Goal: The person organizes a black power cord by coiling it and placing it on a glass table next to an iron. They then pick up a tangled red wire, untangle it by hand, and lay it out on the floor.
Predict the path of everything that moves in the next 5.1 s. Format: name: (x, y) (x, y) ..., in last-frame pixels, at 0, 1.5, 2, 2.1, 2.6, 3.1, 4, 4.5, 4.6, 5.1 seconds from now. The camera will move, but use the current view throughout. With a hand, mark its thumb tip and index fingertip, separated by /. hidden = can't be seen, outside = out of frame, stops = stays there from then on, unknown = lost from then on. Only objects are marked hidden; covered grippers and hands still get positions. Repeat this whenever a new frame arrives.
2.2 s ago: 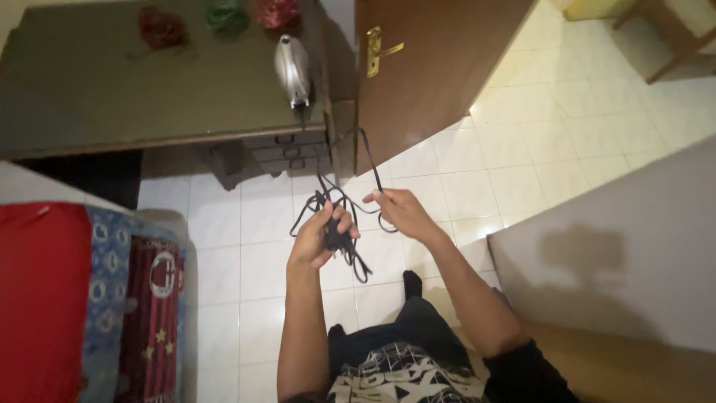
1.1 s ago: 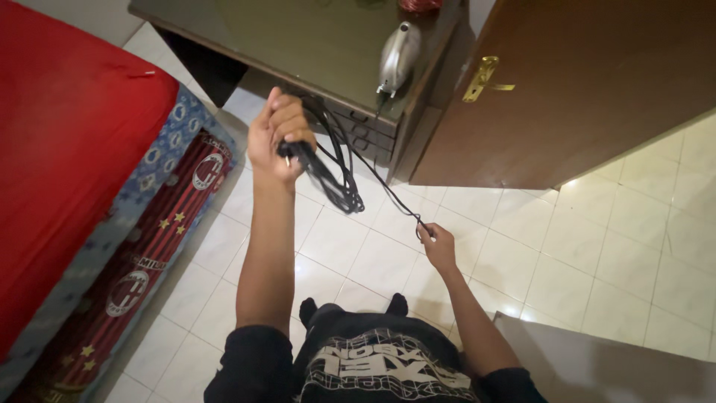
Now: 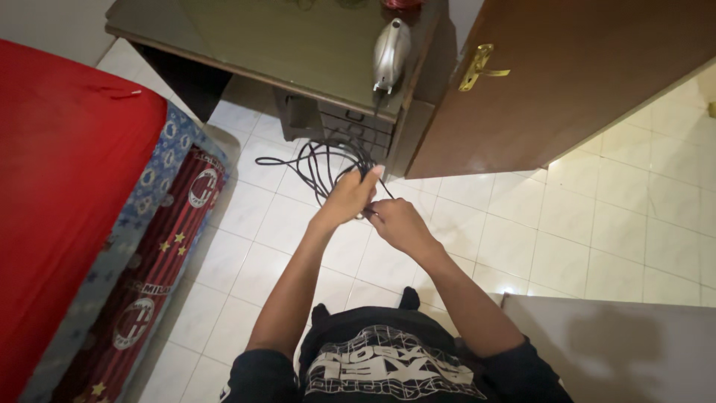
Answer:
black power cord: (333, 170) (346, 233) (320, 178) (322, 174) (329, 96) (341, 64) (332, 49) (297, 57) (295, 59) (293, 77)
left hand: (377, 169)/(369, 194) (327, 207)/(311, 224) (279, 128)/(275, 150) (278, 114)/(274, 135) (282, 13)/(283, 33) (336, 21)/(331, 44) (315, 2)/(311, 26) outside/(267, 23) outside/(271, 24) (285, 37)/(278, 61)
right hand: (366, 215)/(370, 217) (374, 182)/(379, 186) (373, 157)/(375, 154) (376, 155)/(379, 151) (388, 149)/(390, 151) (406, 106)/(404, 102) (360, 82)/(367, 72) (384, 113)/(385, 115) (385, 121)/(385, 124) (374, 146)/(374, 141)

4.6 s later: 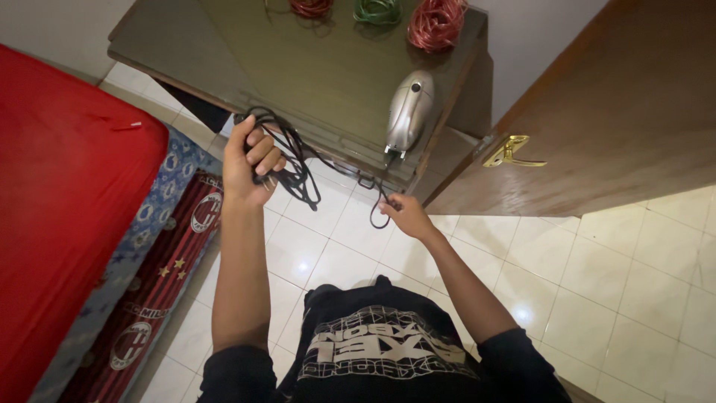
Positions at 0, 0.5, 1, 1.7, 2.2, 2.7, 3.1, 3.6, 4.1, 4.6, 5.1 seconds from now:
black power cord: (281, 157) (280, 170) (247, 221) (245, 319) outside outside outside (262, 319) (272, 150) (315, 100) (369, 123)
left hand: (246, 118)/(247, 143) (267, 144)/(260, 165) (249, 198)/(244, 215) (254, 335)/(232, 345) (279, 401)/outside outside (271, 393)/outside (230, 293)/(213, 320) (207, 95)/(204, 117) (333, 61)/(332, 84) (401, 127)/(394, 145)
right hand: (380, 205)/(381, 205) (368, 230)/(368, 224) (329, 235)/(364, 219) (281, 296)/(285, 283) (302, 385)/(300, 364) (317, 402)/(316, 381) (307, 353)/(328, 325) (318, 248)/(318, 242) (379, 199)/(384, 198) (396, 180)/(398, 175) (391, 145)/(390, 142)

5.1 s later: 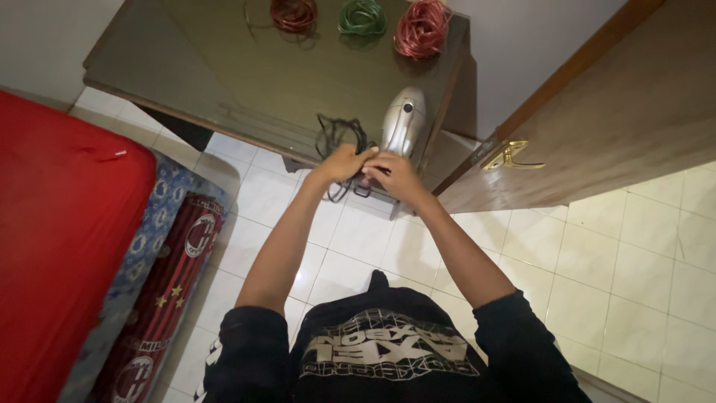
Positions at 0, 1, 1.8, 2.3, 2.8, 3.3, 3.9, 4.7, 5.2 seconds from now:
black power cord: (341, 149) (329, 124) outside outside outside outside outside outside outside
silver handheld appliance: (403, 123) (404, 113) (393, 61) outside outside outside outside outside outside
left hand: (375, 150)/(369, 168) (352, 125)/(334, 138) (347, 43)/(324, 44) outside outside outside outside outside outside
right hand: (365, 171)/(363, 168) (396, 108)/(418, 105) (403, 50)/(408, 48) outside outside outside outside outside outside

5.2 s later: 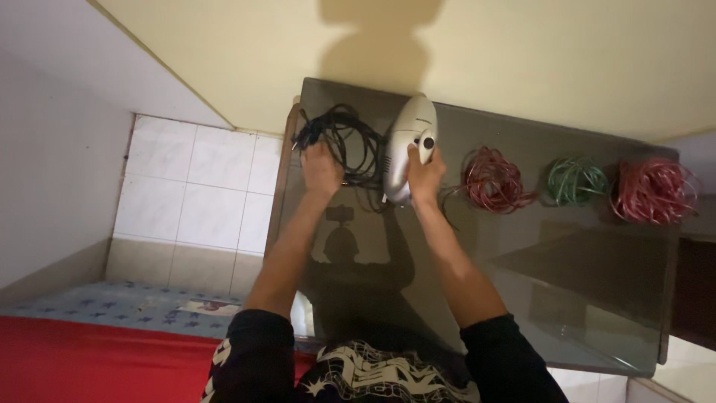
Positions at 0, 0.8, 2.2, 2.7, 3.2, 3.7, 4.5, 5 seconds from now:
black power cord: (345, 146) (334, 160) (227, 150) stops
silver handheld appliance: (411, 148) (409, 154) (284, 123) stops
large pinkish-red wire bundle: (652, 190) (652, 190) (652, 190) (652, 190) (652, 190) (652, 190) (534, 178) (501, 213)
left hand: (335, 166)/(328, 152) (344, 190)/(343, 168) (443, 333)/(451, 303) outside outside (629, 268)/(639, 241) (518, 186)/(507, 190) (511, 220)/(515, 208)
right hand: (412, 147)/(414, 148) (410, 153)/(414, 152) (464, 213)/(479, 200) (516, 266)/(536, 259) (537, 252)/(556, 249) (570, 212)/(595, 202) (542, 207)/(550, 192) (530, 231)/(519, 214)

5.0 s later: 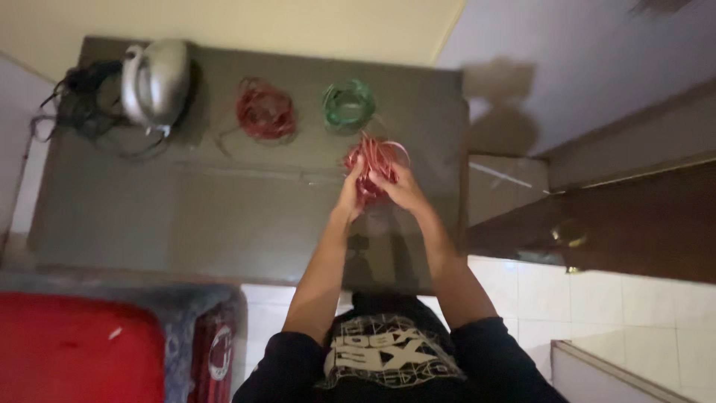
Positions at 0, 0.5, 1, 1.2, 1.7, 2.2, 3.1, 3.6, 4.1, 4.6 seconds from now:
large pinkish-red wire bundle: (375, 168) (277, 217) (212, 246) (196, 243) (170, 238) (240, 258) (260, 273) (244, 241) (230, 263) (216, 278)
left hand: (355, 158)/(374, 155) (252, 223)/(264, 207) (148, 264)/(168, 245) (122, 268)/(143, 250) (109, 259)/(123, 238) (203, 254)/(221, 241) (240, 274)/(257, 250) (149, 266)/(154, 261) (127, 282)/(143, 280) (192, 294)/(190, 294)
right hand: (379, 171)/(378, 161) (340, 213)/(315, 209) (290, 220)/(281, 224) (276, 220)/(256, 228) (242, 253)/(237, 245) (322, 240)/(318, 226) (275, 280)/(297, 242) (330, 219)/(329, 213) (314, 198)/(314, 197) (238, 266)/(249, 251)

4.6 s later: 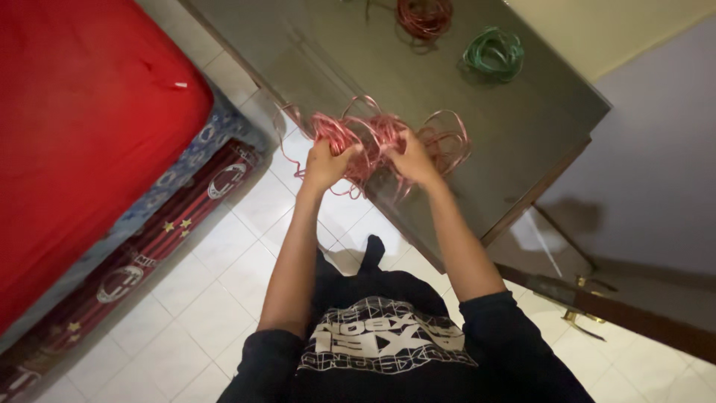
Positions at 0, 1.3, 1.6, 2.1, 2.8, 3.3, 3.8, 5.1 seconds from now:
large pinkish-red wire bundle: (375, 146) (620, 102) (561, 143) (522, 171) (550, 178) (562, 175) (639, 157) (639, 157)
dark red wire coil: (424, 16) (424, 16) (424, 16) (424, 16) (424, 16) (424, 16) (455, 53) (478, 72)
green wire coil: (493, 55) (493, 55) (493, 55) (493, 55) (493, 55) (493, 55) (527, 88) (507, 98)
left hand: (356, 148)/(347, 150) (518, 67)/(542, 31) (492, 115)/(492, 99) (428, 177)/(419, 149) (475, 192)/(479, 184) (463, 150)/(465, 138) (446, 101)/(446, 68) (424, 36)/(426, 24)
right hand: (383, 147)/(394, 138) (644, 74)/(652, 74) (541, 134)/(543, 129) (480, 171)/(539, 150) (519, 175)/(524, 186) (521, 169)/(524, 171) (491, 117)/(521, 87) (521, 86)/(514, 91)

